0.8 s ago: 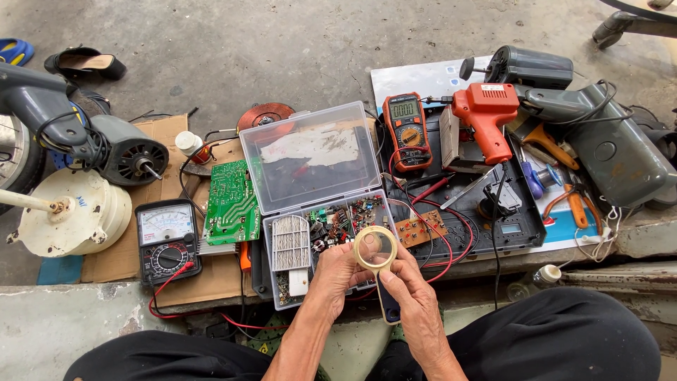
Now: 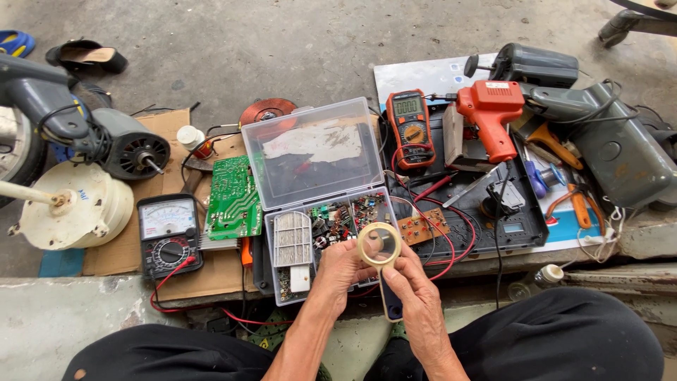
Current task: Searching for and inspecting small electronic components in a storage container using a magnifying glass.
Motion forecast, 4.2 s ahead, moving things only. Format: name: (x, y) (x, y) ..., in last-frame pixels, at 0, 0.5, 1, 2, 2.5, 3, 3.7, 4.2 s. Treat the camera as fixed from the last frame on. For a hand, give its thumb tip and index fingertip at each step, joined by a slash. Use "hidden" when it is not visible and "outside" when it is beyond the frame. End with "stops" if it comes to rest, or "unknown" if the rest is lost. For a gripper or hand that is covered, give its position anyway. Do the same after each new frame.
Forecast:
cream magnifying glass with dark blue handle: (383, 265) (431, 247) (423, 240) stops
left hand: (383, 239)/(384, 249) (377, 248)/(381, 251) (371, 228)/(353, 200) (366, 219)/(360, 202) (372, 205)/(371, 202) (378, 203)/(375, 202) (370, 201)/(371, 206) (364, 205)/(362, 207)
right hand: (387, 268)/(371, 260) (433, 249)/(422, 245) (427, 240)/(416, 238) stops

